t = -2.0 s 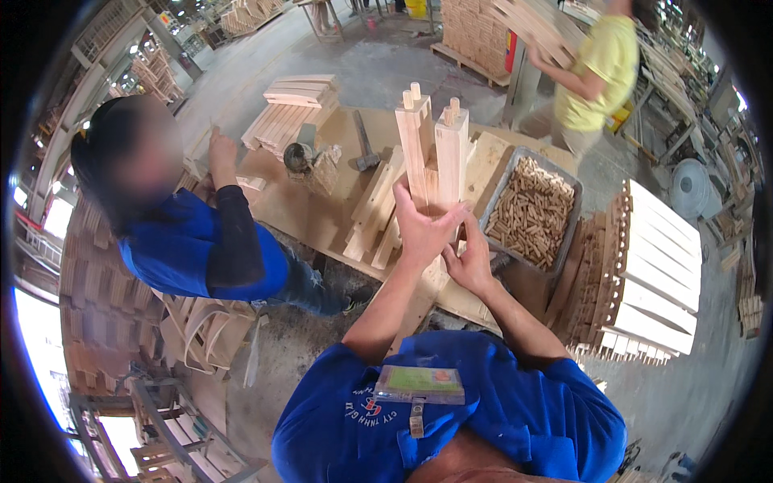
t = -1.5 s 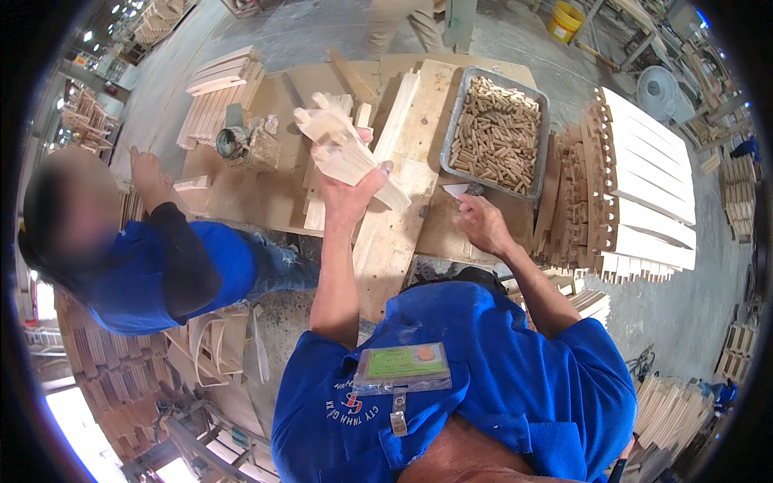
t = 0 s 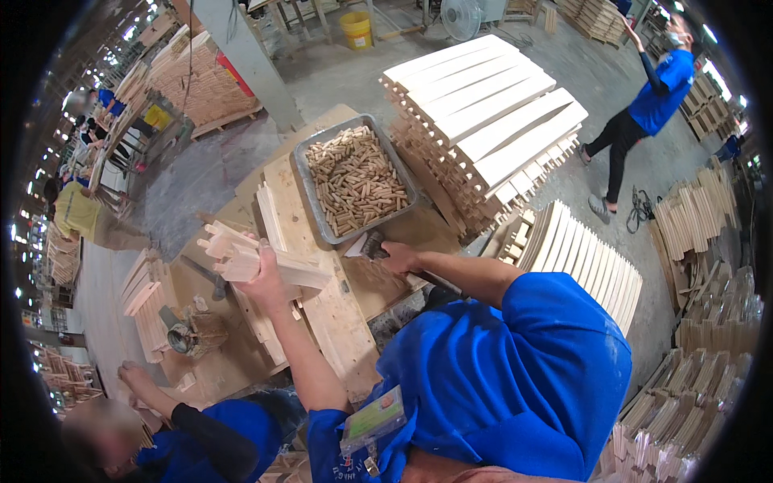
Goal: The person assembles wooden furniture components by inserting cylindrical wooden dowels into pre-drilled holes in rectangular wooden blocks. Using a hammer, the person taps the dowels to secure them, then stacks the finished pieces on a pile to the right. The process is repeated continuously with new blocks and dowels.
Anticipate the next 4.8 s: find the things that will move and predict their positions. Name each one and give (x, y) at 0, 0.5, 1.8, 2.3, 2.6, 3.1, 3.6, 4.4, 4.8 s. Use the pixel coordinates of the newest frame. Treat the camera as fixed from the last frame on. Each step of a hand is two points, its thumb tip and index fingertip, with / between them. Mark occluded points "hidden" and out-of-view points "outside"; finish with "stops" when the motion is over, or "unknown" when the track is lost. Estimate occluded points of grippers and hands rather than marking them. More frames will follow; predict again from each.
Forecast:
pair of curved wooden rails with dowels: (263, 261) (264, 249) (257, 248) (252, 245) (263, 239) (269, 234) (269, 231) (272, 228) (272, 236)
rubber mallet with black handle: (389, 254) (385, 254) (325, 247) (326, 273) (269, 198) (198, 131) (184, 92) (219, 188) (219, 179)
left hand: (265, 244)/(228, 239) (259, 234)/(238, 222) (271, 230)/(248, 218) (273, 232)/(247, 221) (281, 228)/(235, 219) (288, 223)/(249, 210) (290, 224)/(251, 208) (290, 220)/(245, 207) (292, 229)/(250, 215)
right hand: (379, 265)/(385, 259) (379, 259)/(381, 262) (332, 264)/(337, 257) (337, 287)/(344, 279) (283, 227)/(289, 218) (200, 150)/(226, 140) (178, 132)/(205, 124) (227, 206)/(249, 189) (222, 186)/(249, 171)

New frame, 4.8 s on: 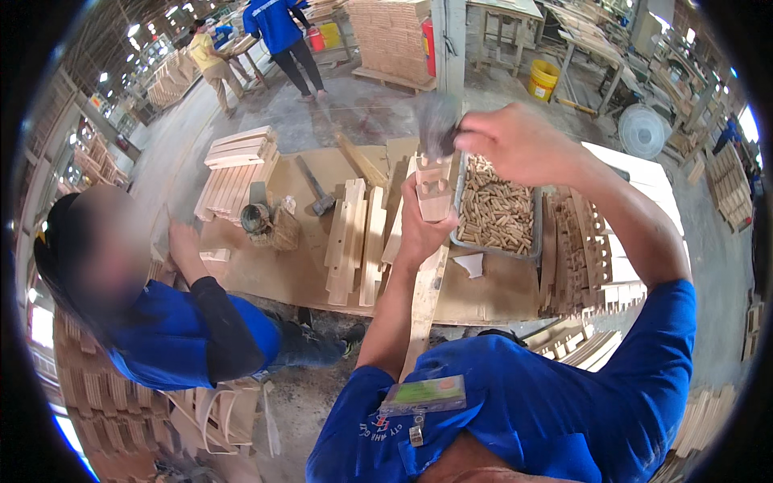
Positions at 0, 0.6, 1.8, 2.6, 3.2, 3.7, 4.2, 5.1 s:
pair of curved wooden rails with dowels: (432, 203) (430, 198) (385, 295) (405, 224) (416, 203) (427, 200) (434, 205) (393, 216)
rubber mallet with black handle: (448, 129) (483, 78) (425, 267) (451, 227) (528, 67) (453, 46) (461, 139) (483, 252)
left hand: (453, 210)/(425, 173) (452, 208)/(421, 171) (374, 255)/(392, 262) (442, 240)/(408, 210) (441, 209)/(416, 178) (446, 206)/(423, 169) (454, 212)/(431, 177) (429, 239)/(402, 217)
right hand: (462, 138)/(482, 144) (472, 106)/(481, 115) (416, 312)/(414, 263) (426, 259)/(430, 229) (516, 94)/(519, 113) (450, 66)/(454, 79) (470, 159)/(481, 158) (470, 260)/(476, 255)

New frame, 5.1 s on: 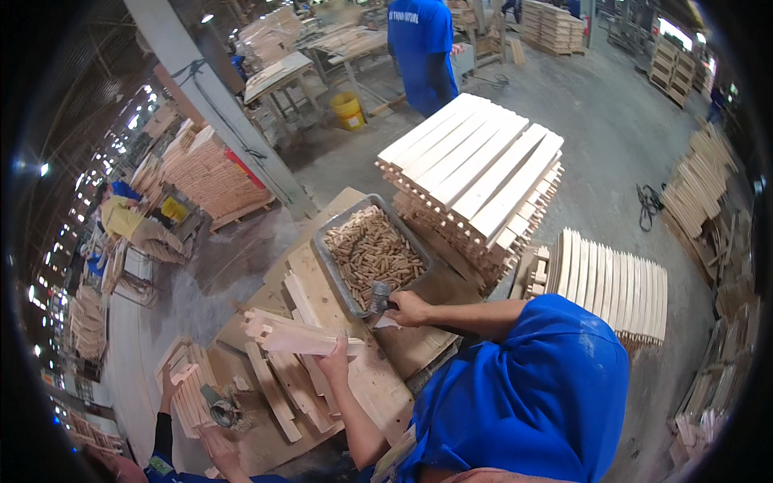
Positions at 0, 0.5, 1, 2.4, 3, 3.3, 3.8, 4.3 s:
pair of curved wooden rails with dowels: (302, 337) (294, 324) (294, 304) (507, 107) (496, 120) stops
rubber mallet with black handle: (388, 302) (387, 329) hidden hidden (378, 321) stops
curved wooden rail with tenon ends: hidden hidden hidden hidden (307, 359) (307, 359) (305, 350) (289, 355)
left hand: (341, 331)/(311, 331) (335, 329)/(298, 324) (315, 307)/(302, 315) (380, 303)/(362, 296) (361, 345)/(345, 349) (319, 366)/(299, 372) (320, 356)/(302, 363) (300, 351)/(287, 359)
right hand: (384, 316)/(388, 307) (390, 335)/(388, 328) (379, 325)/(373, 312) (517, 127)/(521, 116) (530, 100)/(527, 79) (546, 140)/(532, 123) (497, 280)/(486, 264) (476, 322)/(469, 309)

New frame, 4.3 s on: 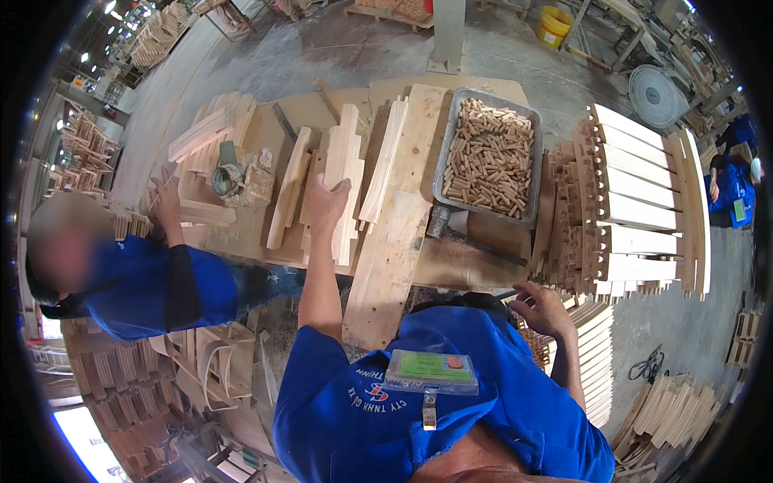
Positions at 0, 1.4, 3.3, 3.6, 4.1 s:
curved wooden rail with tenon ends: (337, 181) (378, 181) (368, 178) (366, 161) (374, 185)
curved wooden rail with tenon ends: (351, 193) (399, 182) (425, 171) (402, 190) (401, 187)
left hand: (347, 181)/(326, 177) (395, 220)/(392, 201) (363, 163)/(371, 155) (366, 163)/(370, 152) (380, 161)/(383, 149)
right hand: (514, 306)/(517, 288) (408, 241)/(411, 205) (433, 219)/(423, 195) (445, 188)/(444, 157) (416, 189)/(404, 178)

